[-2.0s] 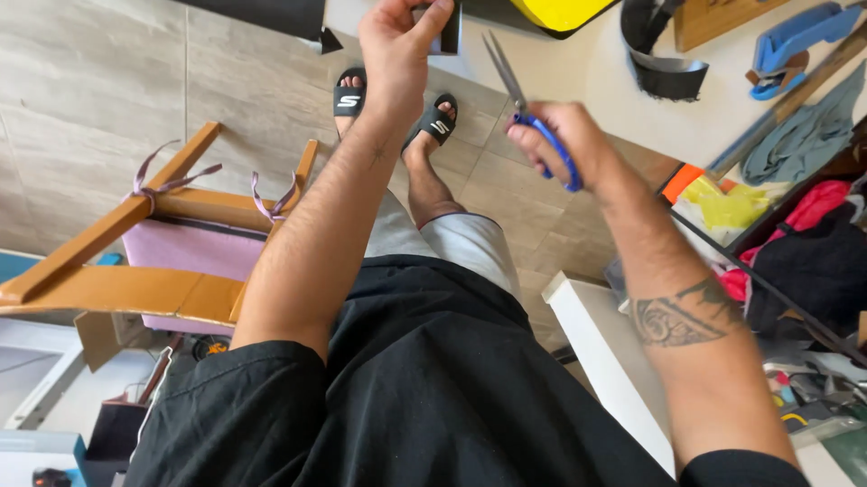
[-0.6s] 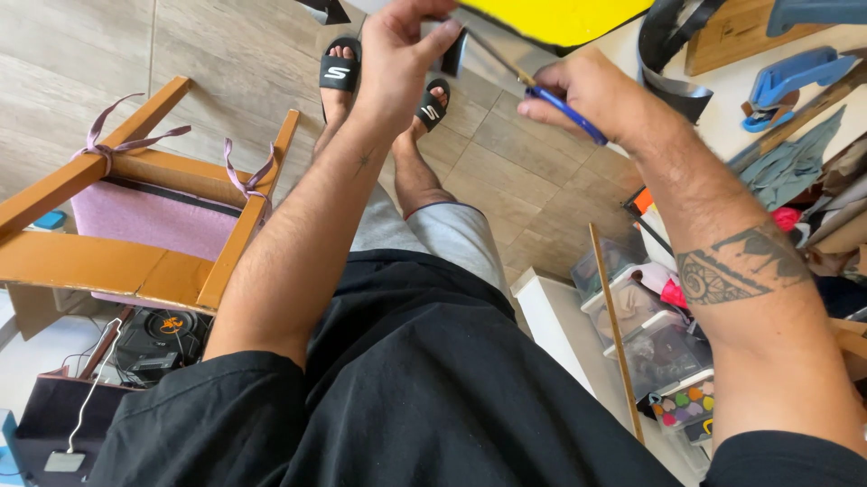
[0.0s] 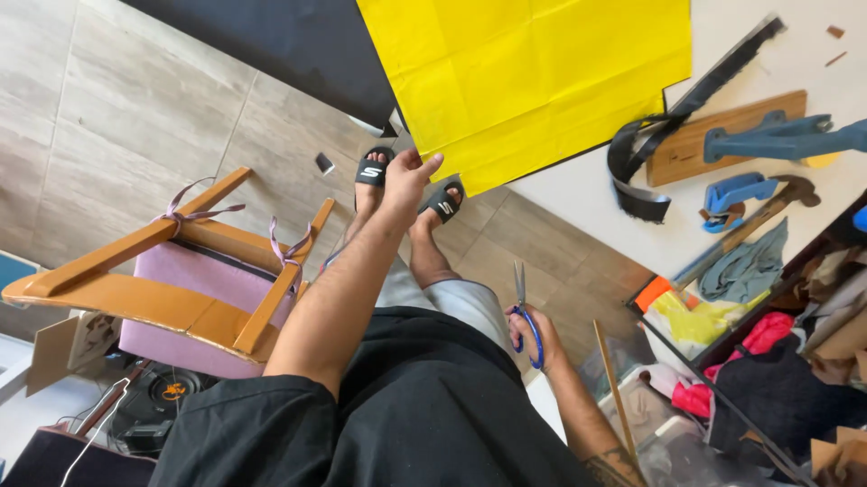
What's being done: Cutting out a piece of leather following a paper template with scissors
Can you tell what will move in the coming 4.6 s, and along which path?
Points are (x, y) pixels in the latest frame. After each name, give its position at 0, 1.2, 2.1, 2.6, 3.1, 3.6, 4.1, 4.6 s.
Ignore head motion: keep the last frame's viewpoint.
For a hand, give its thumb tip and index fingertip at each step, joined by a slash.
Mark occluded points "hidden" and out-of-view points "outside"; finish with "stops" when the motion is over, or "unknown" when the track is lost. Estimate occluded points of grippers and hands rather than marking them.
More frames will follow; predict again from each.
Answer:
blue-handled scissors: (524, 315) (644, 61) (627, 85) stops
yellow paper template: (528, 74) outside outside outside outside outside (404, 29) (398, 36)
left hand: (446, 155)/(428, 143) outside outside outside outside (428, 122)/(443, 87) (480, 156)/(492, 135) (486, 147)/(498, 129)
right hand: (513, 315)/(505, 314) (627, 77)/(661, 63) outside outside (549, 63)/(550, 57) (575, 160)/(585, 156) (529, 78)/(533, 87) (588, 43)/(589, 39)

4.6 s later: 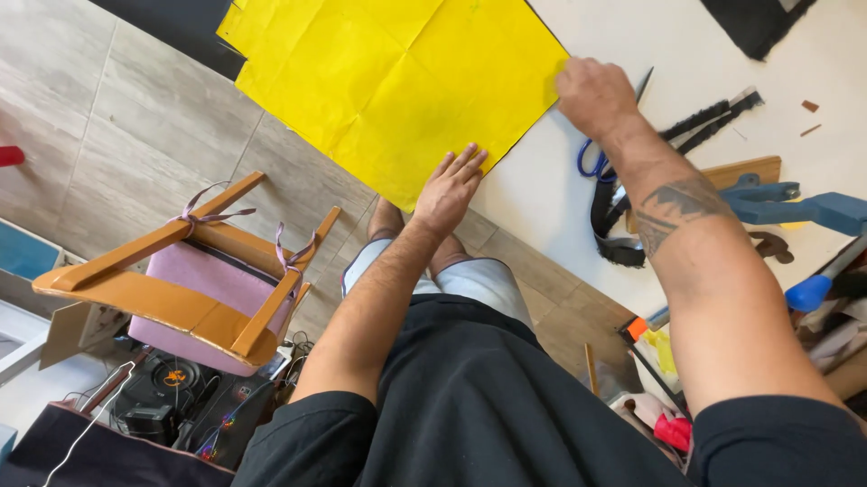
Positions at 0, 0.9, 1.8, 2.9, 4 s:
yellow paper template: (396, 81) (383, 17) outside outside outside
left hand: (473, 185)/(485, 170) (402, 114)/(390, 61) outside outside (536, 99)/(542, 61)
right hand: (572, 98)/(573, 95) (569, 233)/(574, 224) (497, 67)/(532, 55) (516, 201)/(519, 193) (595, 166)/(605, 163)

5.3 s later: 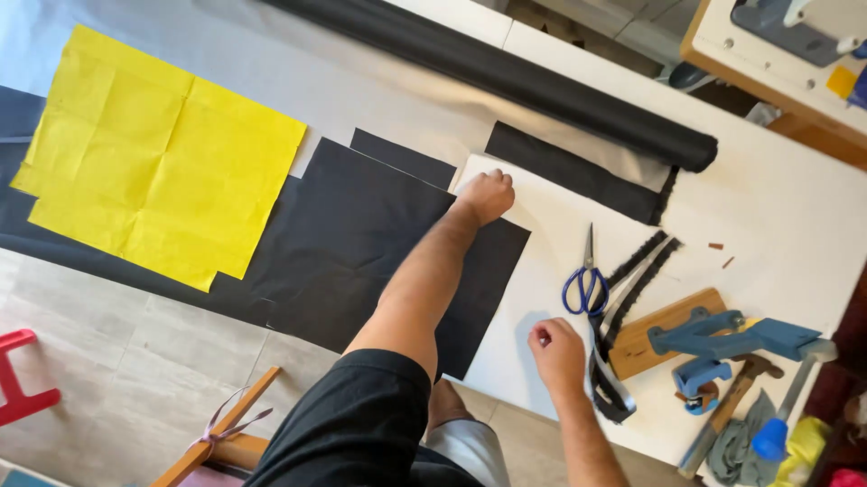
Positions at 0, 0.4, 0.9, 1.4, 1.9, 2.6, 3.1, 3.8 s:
long frayed black leather strip: (614, 318) (614, 318) (614, 318) (614, 318) (614, 318) (614, 318) (614, 312) (240, 359)
metal sewing pin: hidden hidden hidden hidden (454, 340) (311, 370) (391, 378) (138, 369)
metal sewing pin: hidden hidden hidden hidden (480, 389) (301, 399) hidden hidden
left hand: (502, 193)/(502, 195) (450, 222)/(447, 222) (446, 213)/(448, 216) (474, 200)/(471, 198) (456, 362)/(460, 359) (309, 396)/(311, 404) (394, 397)/(386, 411) (138, 383)/(140, 398)
right hand: (532, 331)/(536, 332) (503, 336)/(502, 332) (480, 425)/(478, 428) (526, 451)/(523, 451) (484, 405)/(483, 407) (286, 454)/(289, 445) (577, 406)/(614, 379) (194, 351)/(179, 355)

